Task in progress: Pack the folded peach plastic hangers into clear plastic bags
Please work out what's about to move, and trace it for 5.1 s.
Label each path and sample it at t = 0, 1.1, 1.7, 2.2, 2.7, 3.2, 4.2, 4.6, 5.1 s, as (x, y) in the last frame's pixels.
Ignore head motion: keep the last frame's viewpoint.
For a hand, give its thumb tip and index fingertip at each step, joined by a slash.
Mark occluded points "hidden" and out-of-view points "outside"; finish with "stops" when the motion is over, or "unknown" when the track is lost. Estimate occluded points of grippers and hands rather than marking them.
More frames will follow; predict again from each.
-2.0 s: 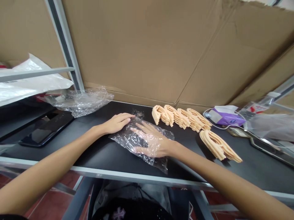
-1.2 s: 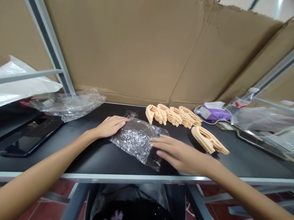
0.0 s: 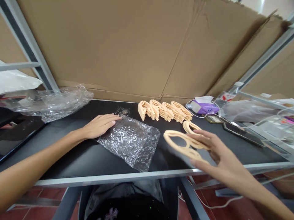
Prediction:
clear plastic bag: (131, 142) (126, 144) (125, 143) (131, 144) (127, 134) (127, 135) (127, 137) (128, 139) (128, 140)
folded peach plastic hanger: (186, 147) (120, 147) (113, 142) (113, 140) (112, 136) (113, 137) (114, 140) stops
folded peach plastic hanger: (194, 129) (194, 129) (194, 129) (194, 129) (197, 131) (177, 141) (145, 133) (137, 131) (135, 130)
right hand: (193, 152)/(197, 129) (140, 153)/(141, 141) (133, 152)/(126, 146) (174, 135)/(172, 131) (196, 136)/(203, 129) (179, 148)/(182, 132) (151, 143)/(149, 126) (144, 139)/(143, 120) (145, 138)/(145, 139)

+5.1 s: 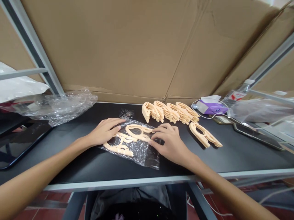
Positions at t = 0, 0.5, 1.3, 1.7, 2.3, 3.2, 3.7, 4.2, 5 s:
folded peach plastic hanger: (140, 133) (131, 129) (129, 130) (129, 130) (130, 130) (128, 128) (129, 129) (128, 129) (126, 132)
folded peach plastic hanger: (205, 134) (205, 134) (205, 134) (204, 135) (208, 137) (126, 149) (119, 147) (108, 149) (113, 147)
left hand: (121, 126)/(125, 121) (122, 128)/(126, 120) (122, 126)/(125, 118) (124, 132)/(128, 123) (123, 129)/(126, 121) (123, 126)/(127, 122) (123, 126)/(127, 121) (124, 129)/(128, 121) (123, 131)/(126, 119)
right hand: (150, 141)/(151, 141) (145, 137)/(140, 137) (170, 133)/(165, 131) (201, 141)/(206, 132) (213, 142)/(219, 133) (147, 155)/(150, 142) (150, 150)/(147, 143) (140, 141)/(144, 139) (193, 142)/(199, 134)

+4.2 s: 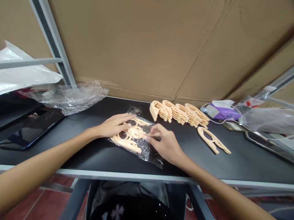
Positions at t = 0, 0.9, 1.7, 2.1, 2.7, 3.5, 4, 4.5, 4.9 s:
folded peach plastic hanger: (213, 140) (212, 140) (215, 148) (181, 148) (148, 129) (146, 128) stops
left hand: (133, 124)/(136, 117) (131, 126)/(134, 115) (130, 126)/(134, 115) (131, 126)/(132, 114) (129, 117)/(132, 110) (129, 117)/(132, 112) (129, 119)/(133, 113) stops
right hand: (148, 137)/(152, 136) (201, 145)/(207, 137) (217, 156)/(224, 149) (190, 159)/(197, 145) (152, 139)/(159, 127) (156, 140)/(158, 137) (160, 135)/(160, 129) (165, 127)/(164, 132) (164, 126)/(163, 127)

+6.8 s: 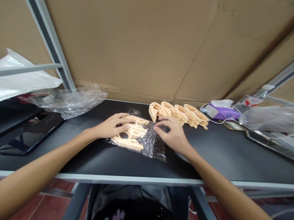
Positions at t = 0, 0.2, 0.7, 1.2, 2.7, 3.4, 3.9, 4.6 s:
clear plastic bag: (139, 137) (136, 139) (129, 143) (135, 146) (136, 141) (137, 140) (134, 126) (131, 110)
folded peach plastic hanger: (126, 140) (122, 141) (109, 129) (123, 139) (123, 134) (125, 133) (123, 119) (124, 105)
folded peach plastic hanger: (136, 126) (135, 128) (132, 124) (145, 136) (145, 133) (146, 133) (142, 122) (137, 108)
left hand: (129, 126)/(135, 120) (126, 130)/(133, 124) (128, 154)/(136, 136) (113, 173)/(122, 173) (134, 172)/(137, 155) (125, 171)/(133, 155) (133, 142)/(137, 129) (128, 115)/(133, 108)
right hand: (156, 127)/(155, 128) (160, 126)/(153, 124) (153, 144)/(144, 139) (164, 157)/(163, 160) (152, 155)/(146, 151) (163, 144)/(159, 143) (164, 140)/(160, 140) (152, 110)/(154, 108)

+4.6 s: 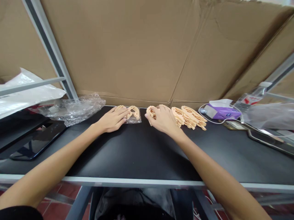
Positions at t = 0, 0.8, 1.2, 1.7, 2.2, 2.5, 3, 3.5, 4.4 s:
clear plastic bag: (77, 109) (77, 109) (78, 107) (128, 130) (140, 146) (145, 147) (148, 141) (149, 146) (142, 152)
left hand: (125, 119)/(130, 112) (127, 119)/(128, 115) (90, 105)/(87, 107) (104, 148)/(113, 150) (104, 147)/(115, 142) (118, 151)/(128, 146) (124, 157)/(133, 152) (124, 157)/(135, 150) (132, 169)/(136, 147)
right hand: (148, 114)/(150, 112) (148, 118)/(152, 110) (148, 117)/(152, 109) (151, 116)/(152, 102) (166, 143)/(162, 145) (167, 163)/(159, 147) (148, 171)/(142, 170) (161, 176)/(157, 182) (144, 177)/(136, 178)

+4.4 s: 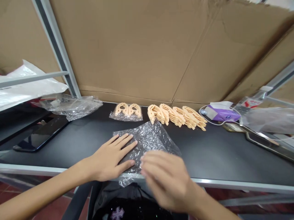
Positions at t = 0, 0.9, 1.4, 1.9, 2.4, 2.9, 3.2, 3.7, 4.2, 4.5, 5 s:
clear plastic bag: (145, 149) (128, 145) (130, 144) (129, 142) (126, 142) (122, 141) (122, 141) (121, 141) (121, 141) (122, 141) (118, 138)
folded peach plastic hanger: (155, 112) (154, 111) (154, 111) (154, 111) (154, 111) (153, 112) (153, 112) (153, 111) (154, 110) (156, 107) (155, 145)
left hand: (133, 164)/(137, 144) (121, 147)/(131, 135) (129, 159)/(138, 147) (128, 159)/(136, 147) (125, 158)/(134, 146) (118, 153)/(129, 145) (115, 150)/(127, 143) (119, 152)/(130, 144) (119, 153)/(130, 144) (133, 143)/(125, 141) (127, 144)/(123, 150)
right hand: (146, 171)/(139, 172) (151, 116)/(158, 109) (152, 117)/(158, 110) (151, 118)/(156, 116) (151, 118)/(157, 111) (151, 118)/(157, 110) (150, 118)/(157, 109) (152, 117)/(157, 109) (156, 113)/(155, 113) (160, 110)/(157, 107) (165, 150)/(160, 146)

